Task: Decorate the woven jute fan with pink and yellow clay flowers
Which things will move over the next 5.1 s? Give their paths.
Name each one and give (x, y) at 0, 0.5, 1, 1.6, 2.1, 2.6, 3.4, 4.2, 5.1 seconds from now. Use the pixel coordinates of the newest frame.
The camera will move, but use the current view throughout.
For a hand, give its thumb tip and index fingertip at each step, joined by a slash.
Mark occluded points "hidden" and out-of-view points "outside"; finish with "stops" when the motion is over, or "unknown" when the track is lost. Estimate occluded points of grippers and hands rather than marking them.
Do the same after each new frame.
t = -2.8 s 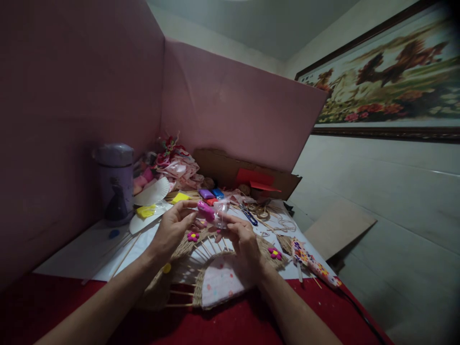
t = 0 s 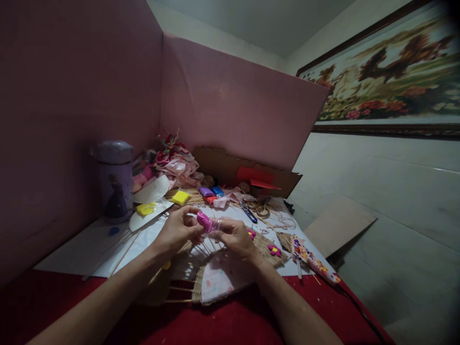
left hand: (210, 227)/(204, 212) (210, 229)/(205, 211) (211, 228)/(207, 224) (209, 228)/(206, 225) (210, 224)/(206, 220) (201, 218)/(195, 215) (204, 219)/(201, 218) (205, 222)/(203, 219) (213, 226)/(206, 231)
right hand: (209, 232)/(207, 233) (211, 227)/(211, 232) (214, 229)/(212, 219) (209, 232)/(206, 225) (214, 228)/(212, 228) (231, 211)/(227, 214) (219, 219)/(217, 213) (219, 222)/(214, 217) (211, 229)/(215, 233)

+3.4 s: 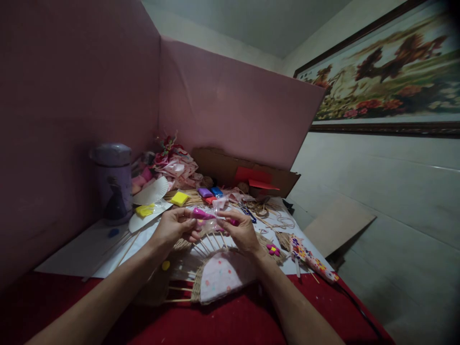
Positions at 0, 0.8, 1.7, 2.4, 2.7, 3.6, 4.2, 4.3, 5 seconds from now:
pink clay in clear wrapper: (205, 215) (204, 216) (206, 223) (201, 213) (201, 212) (200, 220) (201, 227) (200, 230) (195, 238)
small lump of pink clay: (233, 220) hidden hidden (229, 222) (230, 223) (226, 225) stops
left hand: (202, 220)/(200, 218) (204, 222)/(201, 220) (211, 226)/(205, 231) (203, 217)/(205, 217) (202, 215)/(205, 213) (205, 218)/(201, 205) (210, 222)/(207, 229) stops
right hand: (217, 220)/(215, 214) (217, 222)/(213, 217) (210, 230)/(213, 233) (231, 210)/(230, 212) (229, 210)/(225, 208) (214, 223)/(217, 231) (212, 225)/(214, 229) stops

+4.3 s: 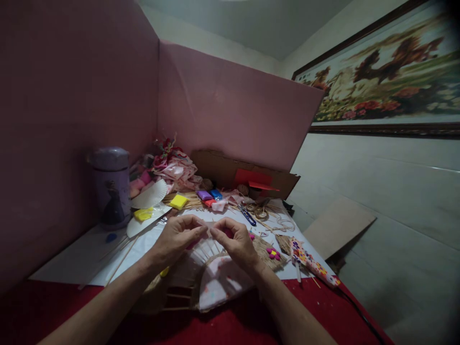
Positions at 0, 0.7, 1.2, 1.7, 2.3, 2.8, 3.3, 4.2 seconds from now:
pink clay in clear wrapper: (199, 235) (194, 244) (190, 230) (187, 200) (189, 205) (190, 211) stops
small lump of pink clay: (227, 233) (225, 233) (224, 223) (225, 219) (202, 224) (182, 219) (184, 218) (191, 228)
left hand: (210, 228)/(207, 234) (209, 228)/(204, 234) (192, 211)/(188, 216) (196, 196)/(188, 191) (207, 215)/(206, 221) (192, 222)/(193, 215) (185, 215)/(188, 210) (192, 227)/(190, 225)
right hand: (211, 230)/(214, 235) (210, 232)/(213, 237) (220, 220)/(219, 217) (223, 216)/(221, 209) (218, 230)/(213, 222) (216, 232)/(212, 230) (211, 220)/(208, 230) (194, 233)/(190, 230)

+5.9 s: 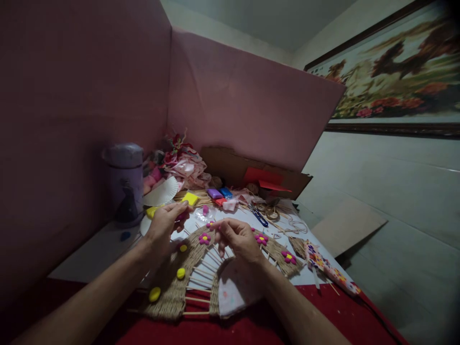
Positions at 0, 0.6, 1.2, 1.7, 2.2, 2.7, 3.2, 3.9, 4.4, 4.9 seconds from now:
pink clay petal: (187, 206) (179, 244) (178, 246) (181, 242) stops
left hand: (190, 203)/(193, 212) (188, 227)/(182, 233) (173, 241)/(182, 240) (175, 242)/(182, 240) (182, 239)/(188, 234) (182, 237)/(188, 233) stops
right hand: (219, 225)/(213, 228) (206, 238)/(205, 237) (195, 235)/(190, 234) (193, 236)/(190, 235) (189, 242)/(187, 240) (190, 241)/(186, 240) (197, 234)/(187, 233) (193, 246)/(185, 245) (199, 242)/(187, 243) (198, 242)/(188, 242)

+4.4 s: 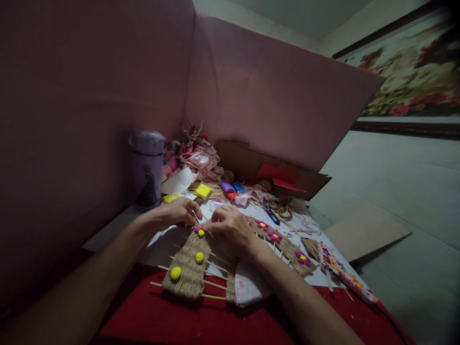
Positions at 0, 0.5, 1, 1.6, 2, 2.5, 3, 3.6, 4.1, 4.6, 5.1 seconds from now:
small lump of pink clay: hidden hidden hidden hidden hidden hidden (208, 205) (198, 218) (204, 213) (210, 207) (215, 210)
left hand: (197, 224)/(201, 219) (198, 223)/(201, 218) (198, 223)/(201, 218) (198, 224)/(202, 218) (198, 224)/(201, 218) (204, 201)/(201, 206) (209, 202)/(214, 205) (210, 211)/(213, 212) (210, 201)/(208, 202) (213, 202)/(216, 203) (217, 211)/(216, 210)
right hand: (212, 231)/(201, 231) (212, 230)/(203, 230) (215, 232)/(203, 233) (211, 229)/(205, 227) (212, 231)/(203, 230) (222, 211)/(227, 217) (223, 204)/(222, 212) (225, 203)/(221, 208) (227, 201)/(227, 200) (230, 204)/(226, 201) (218, 214)/(217, 213)

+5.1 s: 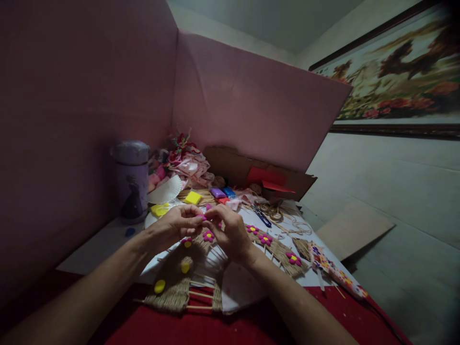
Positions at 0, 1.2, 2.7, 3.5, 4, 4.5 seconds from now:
small lump of pink clay: (202, 218) (199, 217) (205, 218) (204, 219) (192, 229) (192, 230)

